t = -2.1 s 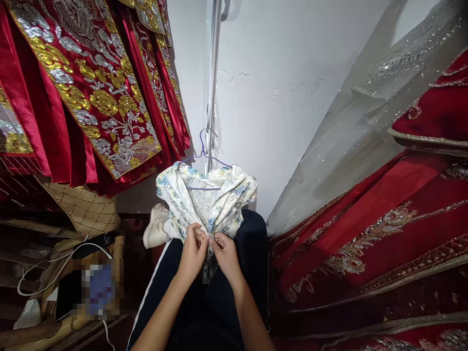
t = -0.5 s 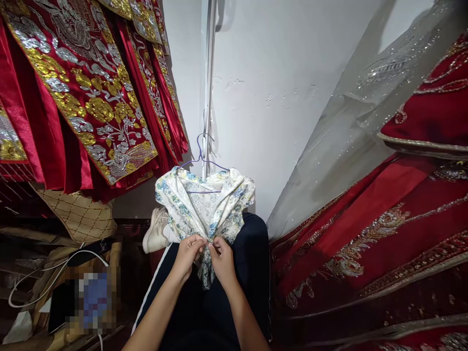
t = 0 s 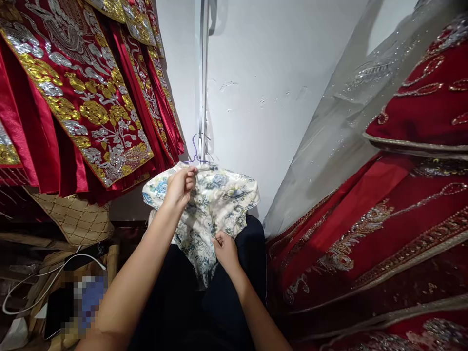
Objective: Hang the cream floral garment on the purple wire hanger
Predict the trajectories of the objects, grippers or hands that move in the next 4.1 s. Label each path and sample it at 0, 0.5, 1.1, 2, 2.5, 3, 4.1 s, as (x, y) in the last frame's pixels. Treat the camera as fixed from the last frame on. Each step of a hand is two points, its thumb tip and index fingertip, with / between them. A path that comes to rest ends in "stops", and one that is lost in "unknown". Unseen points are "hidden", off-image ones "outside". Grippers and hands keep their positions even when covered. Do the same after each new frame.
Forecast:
cream floral garment: (203, 214) (203, 214) (216, 213) (205, 234) (205, 273) (215, 306) (202, 230)
left hand: (196, 167)/(195, 170) (202, 179)/(200, 184) (209, 226)/(208, 230) (165, 207)/(162, 212) (219, 258)/(219, 260) (215, 248)/(216, 269) (157, 198)/(164, 197)
right hand: (212, 239)/(216, 245) (210, 181)/(206, 177) (254, 160)/(249, 168) (254, 222)/(253, 217) (211, 228)/(204, 247) unknown

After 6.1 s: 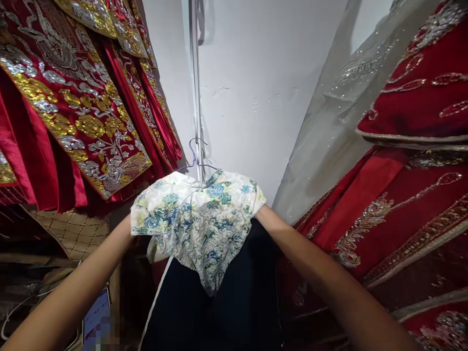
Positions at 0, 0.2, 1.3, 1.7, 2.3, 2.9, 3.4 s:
cream floral garment: hidden (204, 221) (204, 218) (200, 227) (191, 224) (198, 216) (196, 215)
purple wire hanger: hidden (196, 169) (212, 169) (195, 172) (194, 178) stops

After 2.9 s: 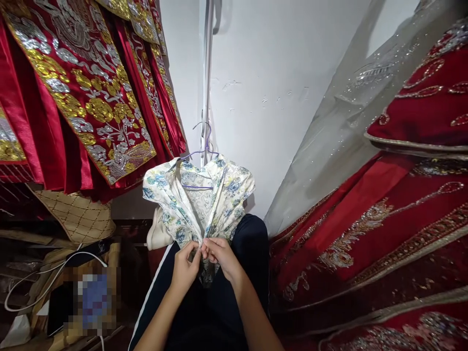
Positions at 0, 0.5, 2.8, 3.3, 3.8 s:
cream floral garment: (200, 207) (198, 206) (218, 244) (219, 283) (194, 235)
left hand: (201, 249)/(203, 255) (198, 234)/(197, 239) (234, 249)/(237, 253) (208, 242)/(193, 255) (179, 229)/(176, 234)
right hand: (204, 236)/(203, 250) (209, 166)/(207, 173) unknown

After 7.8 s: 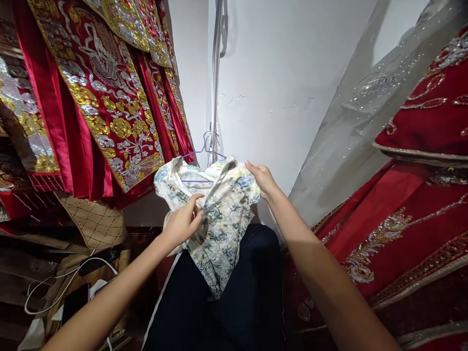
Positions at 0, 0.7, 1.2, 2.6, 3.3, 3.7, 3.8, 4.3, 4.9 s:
cream floral garment: (214, 216) (211, 217) (216, 221) (215, 232) (214, 232) (216, 231) (216, 231) (225, 222) (212, 242)
left hand: (202, 213)/(205, 199) (220, 243)/(222, 244) (224, 188)/(209, 184) (221, 198)/(208, 196) (220, 186)/(206, 182) (221, 185)/(207, 182) (220, 187)/(208, 183) (213, 206)/(216, 198) (173, 204)/(168, 207)

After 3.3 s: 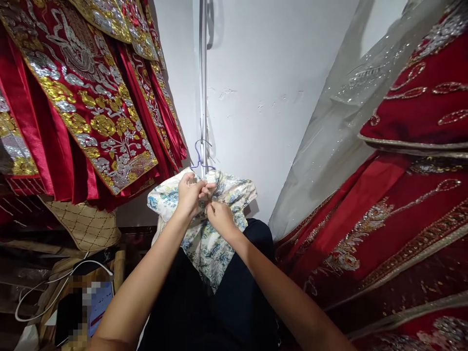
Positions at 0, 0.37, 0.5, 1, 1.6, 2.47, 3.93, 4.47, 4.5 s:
cream floral garment: (206, 228) (208, 227) (207, 228) (216, 217) (205, 238) (230, 285) (199, 232) stops
purple wire hanger: (202, 166) (202, 166) (202, 166) (202, 166) (202, 166) (202, 166) (208, 182) (211, 178) (212, 177)
left hand: (211, 182)/(196, 178) (210, 181)/(197, 178) (210, 183)/(198, 179) (205, 203)/(208, 194) (165, 201)/(160, 205) (230, 263)/(236, 252) (154, 209)/(161, 204) (172, 181)/(176, 180) (172, 181)/(177, 180)
right hand: (208, 204)/(208, 210) (214, 186)/(212, 182) (210, 184)/(210, 188) (262, 172)/(261, 182) (253, 225)/(252, 228) (232, 224)/(224, 235) (226, 203)/(227, 208) (225, 206)/(219, 201) (228, 204)/(221, 194)

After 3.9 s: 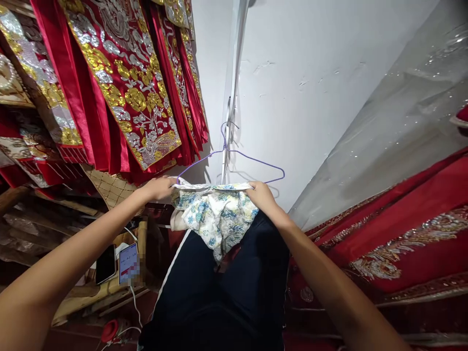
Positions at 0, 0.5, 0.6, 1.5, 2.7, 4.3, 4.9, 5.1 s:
cream floral garment: (217, 214) (216, 215) (217, 215) (225, 205) (194, 255) (212, 200) (216, 197) (217, 196)
purple wire hanger: (230, 167) (235, 163) (236, 162) (218, 151) (226, 180) (233, 157) stops
left hand: (176, 187)/(182, 183) (196, 161)/(200, 161) (196, 161)/(200, 161) (183, 154)/(185, 158) (254, 180)/(254, 179) (215, 236)/(217, 240) (223, 236)/(224, 231) (223, 234)/(224, 235)
right hand: (247, 190)/(247, 195) (248, 193)/(241, 187) (250, 191)/(244, 180) unknown

